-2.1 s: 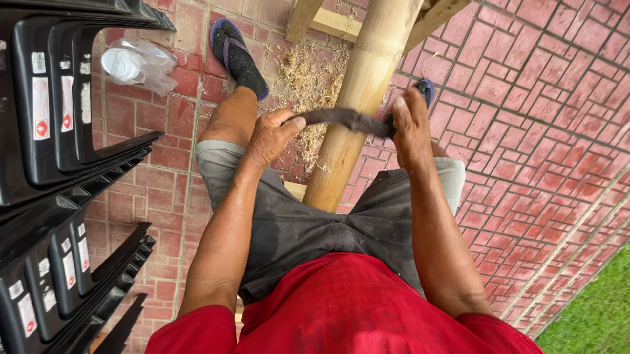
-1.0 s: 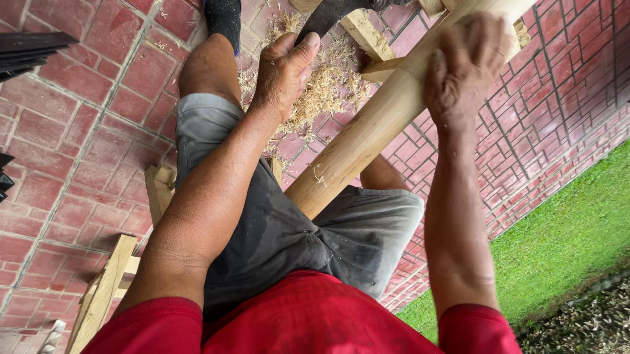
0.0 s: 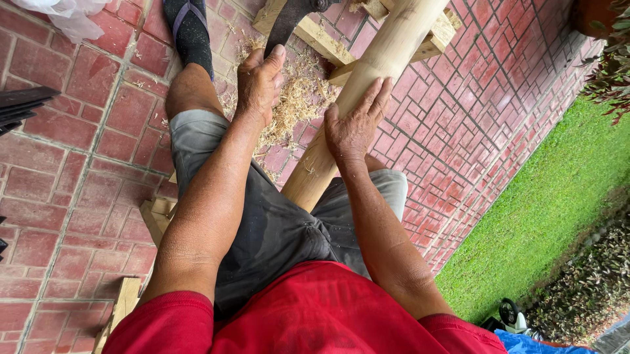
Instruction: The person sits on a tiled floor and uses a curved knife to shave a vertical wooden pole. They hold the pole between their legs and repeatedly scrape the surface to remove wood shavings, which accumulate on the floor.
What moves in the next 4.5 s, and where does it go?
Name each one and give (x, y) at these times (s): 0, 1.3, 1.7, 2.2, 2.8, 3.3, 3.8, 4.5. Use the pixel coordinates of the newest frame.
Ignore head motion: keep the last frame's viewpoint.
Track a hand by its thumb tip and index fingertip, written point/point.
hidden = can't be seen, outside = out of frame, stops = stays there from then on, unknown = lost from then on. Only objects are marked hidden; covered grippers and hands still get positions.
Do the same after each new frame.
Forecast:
curved dark knife: (291, 14) (278, 52) (287, 40) (312, 56) (373, 72) (378, 85) (373, 88) (374, 100)
thick bamboo pole: (370, 81) (359, 92) (375, 91) (382, 114) (400, 123) stops
left hand: (281, 48)/(278, 65) (262, 72)/(261, 90) (268, 57)/(263, 73) (291, 75)/(281, 90) (350, 79)/(335, 84) (353, 81)/(338, 83) (366, 78)/(349, 76) (359, 97)/(341, 93)
right hand: (337, 109)/(383, 81) (315, 116)/(369, 103) (326, 117)/(377, 106) (329, 119)/(383, 108) (402, 102)/(427, 98) (397, 95)/(401, 89) (391, 95)/(390, 89) (388, 107)/(390, 100)

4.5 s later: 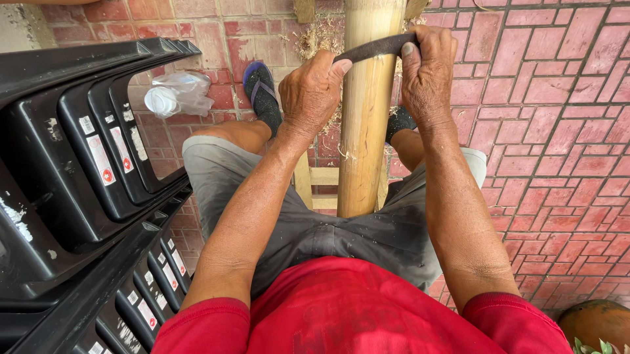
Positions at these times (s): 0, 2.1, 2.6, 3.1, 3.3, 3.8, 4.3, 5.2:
curved dark knife: (378, 46) (366, 86) (370, 75) outside (366, 61) (369, 3) (373, 31) (363, 151)
left hand: (348, 58)/(329, 66) (340, 87)/(325, 96) (338, 86)/(326, 96) (338, 19)/(328, 17) (336, 81)/(324, 92) (337, 27)/(328, 38) (343, 46)/(330, 55) (337, 155)/(325, 154)
right hand: (408, 39)/(409, 28) (395, 78)/(402, 66) (397, 70)/(405, 57) outside (395, 65)/(402, 49) (406, 7)/outside (401, 28)/(412, 14) (382, 154)/(391, 139)

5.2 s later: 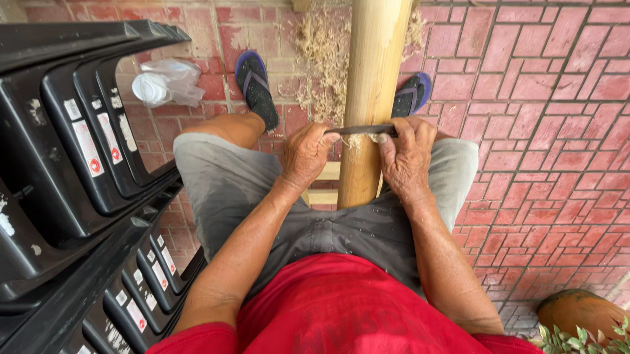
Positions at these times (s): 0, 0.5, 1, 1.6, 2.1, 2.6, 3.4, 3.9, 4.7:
curved dark knife: (364, 130) outside outside outside outside outside (363, 49) outside (379, 14)
left hand: (339, 134)/(326, 134) (354, 3)/(340, 9) outside/(337, 0) (360, 15)/(343, 21) (353, 5)/(340, 15) outside/(337, 3) (334, 65)/(331, 75) (348, 29)/(334, 39) (348, 43)/(332, 52)
right hand: (383, 133)/(392, 118) outside outside (417, 5)/outside outside outside (391, 57)/(398, 37) (411, 12)/outside (401, 25)/(410, 6)

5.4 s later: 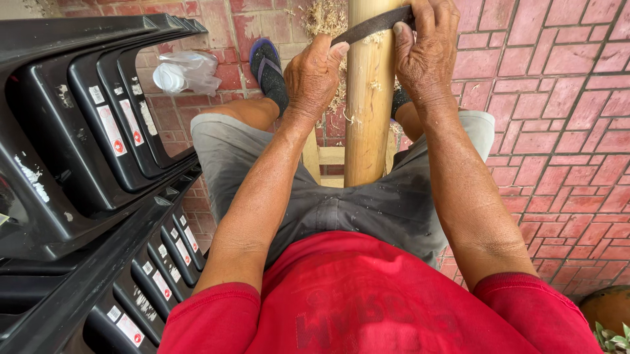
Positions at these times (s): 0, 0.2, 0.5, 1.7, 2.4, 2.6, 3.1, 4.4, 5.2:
curved dark knife: (373, 25) (369, 58) (364, 95) outside (379, 2) (371, 84) (379, 16) outside (374, 54)
left hand: (346, 48)/(330, 54) (342, 75)/(328, 79) (339, 111)/(326, 115) (348, 11)/(332, 23) (347, 27)/(331, 37) (343, 90)/(331, 93) (345, 39)/(331, 50) (346, 22)/(331, 35) (346, 58)/(332, 65)
right hand: (399, 26)/(407, 1) (392, 57)/(404, 37) (386, 95)/(397, 78) outside outside (393, 77)/(403, 61) (402, 18)/outside outside (400, 43)/(411, 23)

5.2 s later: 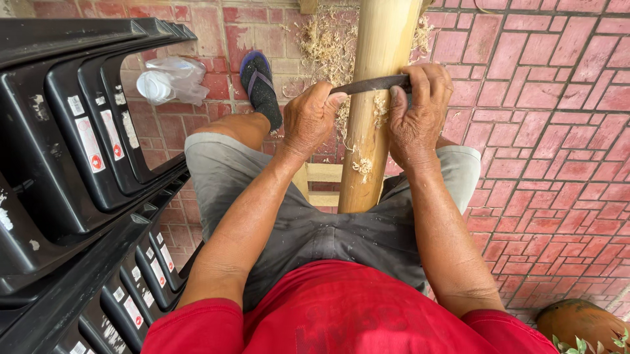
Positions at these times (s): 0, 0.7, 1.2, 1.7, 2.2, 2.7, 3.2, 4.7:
curved dark knife: (372, 85) (377, 25) (370, 81) (375, 50) (367, 105) (364, 103) (364, 110) (376, 44)
left hand: (345, 86)/(330, 91) (345, 39)/(334, 46) (344, 78)/(330, 86) (345, 63)/(331, 70) (340, 113)/(329, 114) (340, 112)/(325, 114) (338, 120)/(324, 121) (349, 55)/(335, 55)
right hand: (398, 77)/(408, 60) (402, 26)/(416, 7) (395, 72)/(409, 54) (399, 50)/(414, 28) (389, 103)/(400, 88) (387, 103)/(395, 87) (385, 109)/(397, 95) (407, 61)/(411, 31)

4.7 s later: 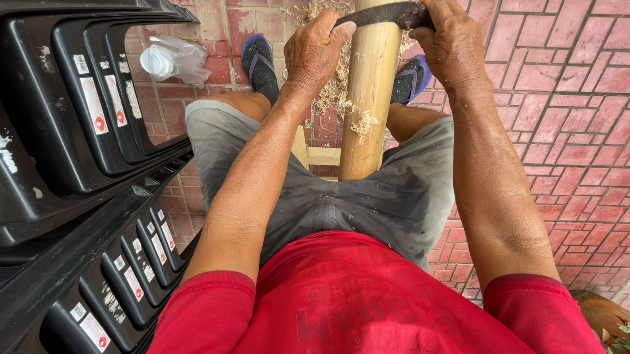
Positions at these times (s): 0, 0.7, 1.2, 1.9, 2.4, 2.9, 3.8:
curved dark knife: (379, 14) (371, 89) (378, 17) (378, 61) (380, 58) (389, 2) (373, 85)
left hand: (350, 25)/(336, 26) (347, 87)/(330, 95) (354, 40)/(337, 46) (352, 69)/(335, 76) (351, 71)/(334, 80) (360, 21)/(341, 28) (349, 82)/(332, 91)
right hand: (411, 33)/outside (404, 88)/(407, 65) (425, 8)/(421, 8) (403, 60)/(412, 47) (403, 61)/(414, 50) (416, 10)/outside (398, 79)/(408, 68)

